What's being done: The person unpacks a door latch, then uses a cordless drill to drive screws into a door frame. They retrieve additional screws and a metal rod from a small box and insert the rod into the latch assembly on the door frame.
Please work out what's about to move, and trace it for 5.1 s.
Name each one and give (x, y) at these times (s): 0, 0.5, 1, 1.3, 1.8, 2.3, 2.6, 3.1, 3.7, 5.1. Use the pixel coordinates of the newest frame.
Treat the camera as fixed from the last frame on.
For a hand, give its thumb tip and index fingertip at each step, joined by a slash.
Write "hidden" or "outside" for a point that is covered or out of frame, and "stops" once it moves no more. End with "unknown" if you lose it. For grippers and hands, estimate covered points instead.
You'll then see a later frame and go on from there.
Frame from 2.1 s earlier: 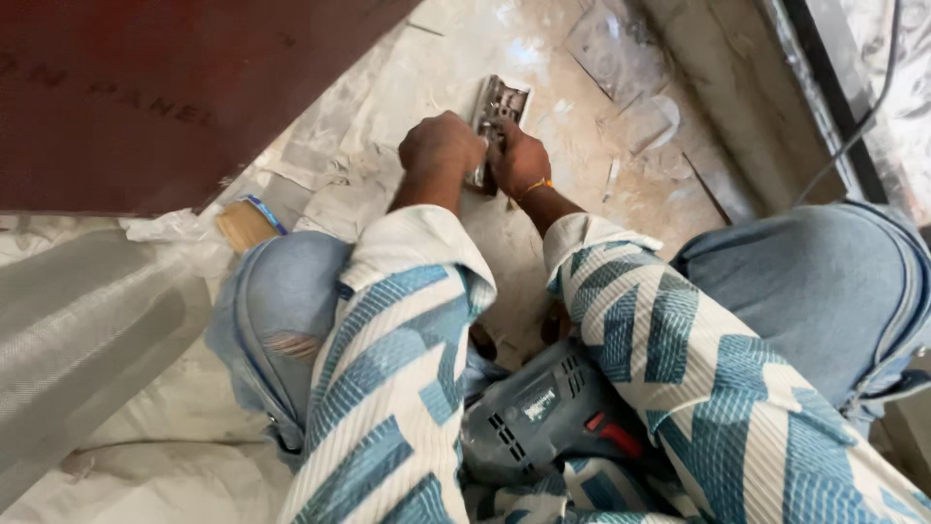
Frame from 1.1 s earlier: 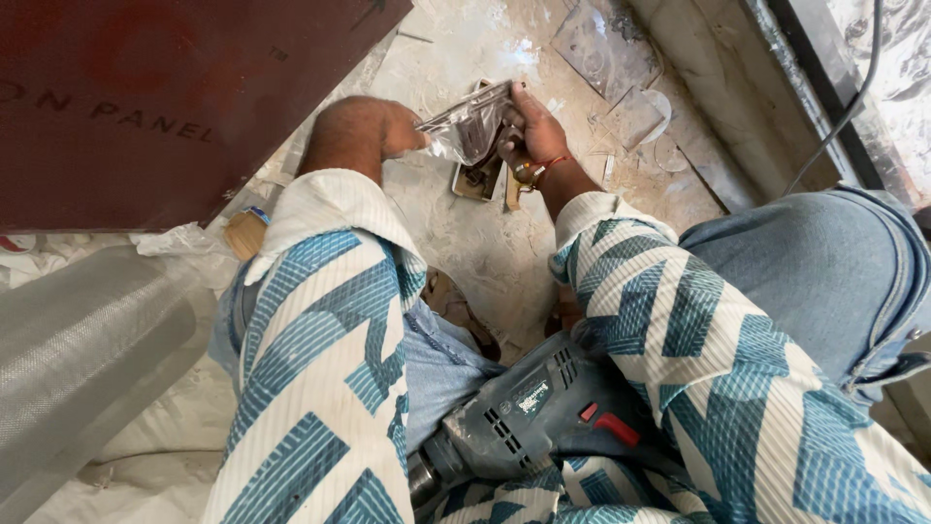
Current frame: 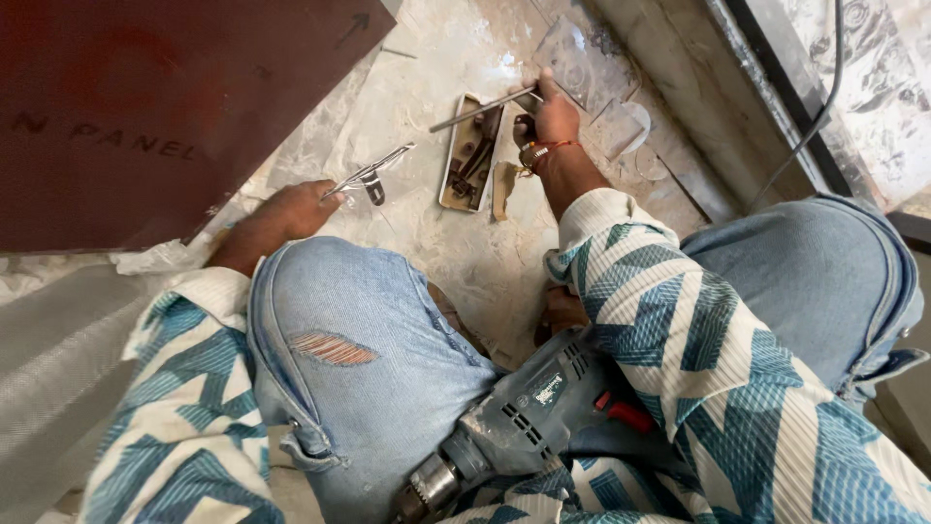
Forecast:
brown metal latch bolt with hasp: (492, 106) (440, 77) (416, 71) (403, 79) (402, 65) (415, 56) (408, 52) (403, 47) (380, 59) (393, 33)
latch bolt in clear plastic sleeve: (370, 173) (402, 171) stops
small metal latch brackets: (524, 131) (507, 88) (483, 23) (485, 26) (498, 17) (513, 8) (522, 1) (478, 33) (439, 18) hidden
left hand: (361, 185)/(347, 166) (444, 130)/(407, 109) (456, 54)/(477, 90) (422, 30)/(464, 45) (446, 36)/(451, 31) (463, 42)/(470, 31) (459, 34)/(469, 22) (456, 27)/(464, 23) (405, 10)/(424, 1) (454, 12)/outside
right hand: (551, 51)/(527, 73) outside/(443, 29) (523, 5)/outside (499, 14)/outside (520, 4)/outside (535, 11)/outside (528, 23)/outside (503, 26)/(494, 11) (442, 54)/outside (472, 26)/(478, 5)

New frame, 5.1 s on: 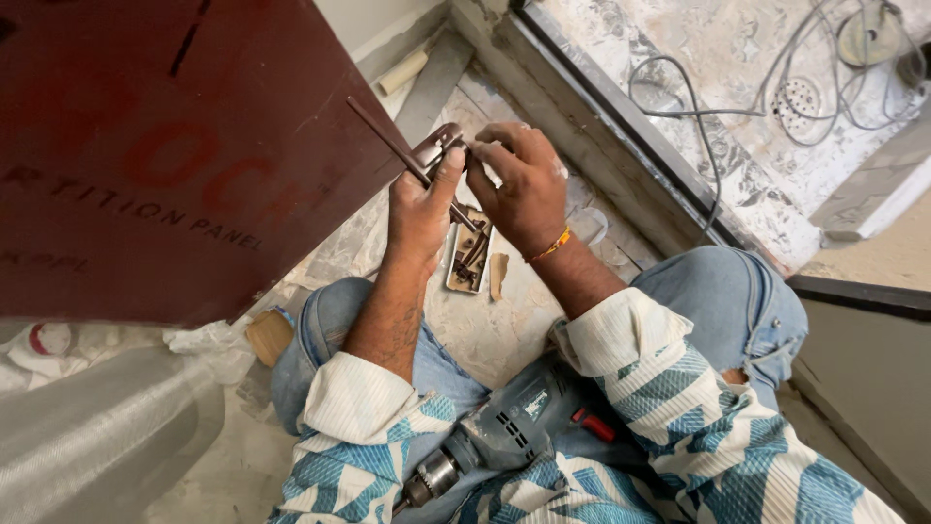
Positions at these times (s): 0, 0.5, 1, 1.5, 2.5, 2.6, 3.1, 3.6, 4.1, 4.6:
brown metal latch bolt with hasp: (416, 166) (421, 209) (493, 336) hidden hidden hidden hidden hidden hidden hidden
gray drill with red trigger: (521, 416) (515, 438) outside (651, 382) (596, 160) stops
left hand: (458, 152)/(458, 132) (444, 182)/(452, 175) (530, 320)/(534, 326) outside unknown
right hand: (471, 160)/(474, 148) (547, 413)/(538, 376) outside/(633, 434) unknown

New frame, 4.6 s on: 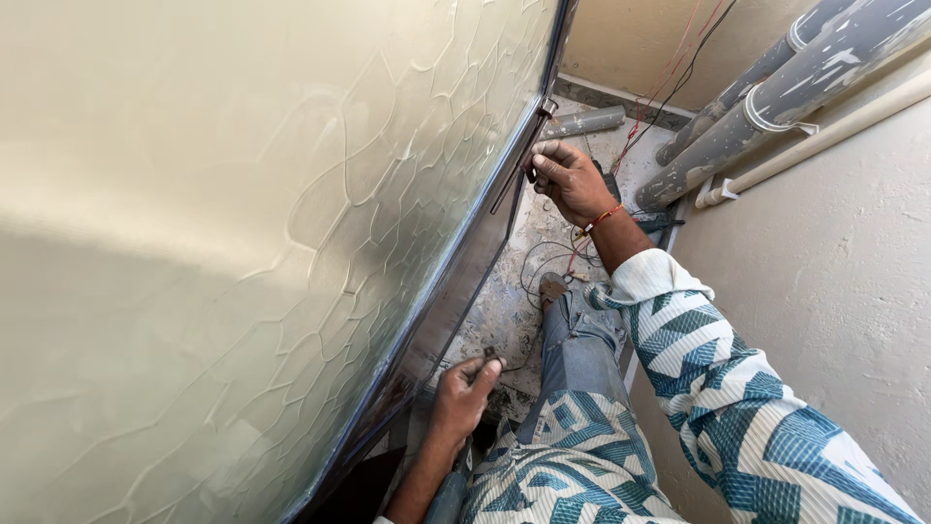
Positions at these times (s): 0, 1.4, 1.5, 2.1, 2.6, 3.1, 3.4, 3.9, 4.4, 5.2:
brown metal latch bolt with hasp: (518, 164) (516, 161) (516, 161) (515, 161) (512, 153) (510, 148) (488, 103) stops
small metal latch brackets: (492, 357) (493, 294) (491, 273) (479, 237) (473, 229) hidden hidden hidden hidden hidden
gray drill with red trigger: (451, 492) (451, 492) (451, 492) (451, 492) (451, 492) (451, 492) (451, 492) (628, 473) (585, 263) (654, 289)
left hand: (496, 369)/(503, 370) (494, 303)/(492, 288) (492, 282)/(490, 270) (474, 234)/(469, 240) (470, 225)/(464, 237) (490, 179)/(486, 188) (529, 197)/(529, 203) (524, 253)/(522, 244) (428, 382)/(427, 371) (379, 307)/(394, 293)
right hand: (537, 156)/(531, 152) (541, 216)/(544, 192) (536, 195)/(545, 160) (512, 167)/(507, 180) (507, 165)/(504, 182) (521, 179)/(496, 160) (615, 227)/(574, 237) (701, 458)/(582, 488) (696, 197)/(579, 228) (762, 312)/(671, 254)

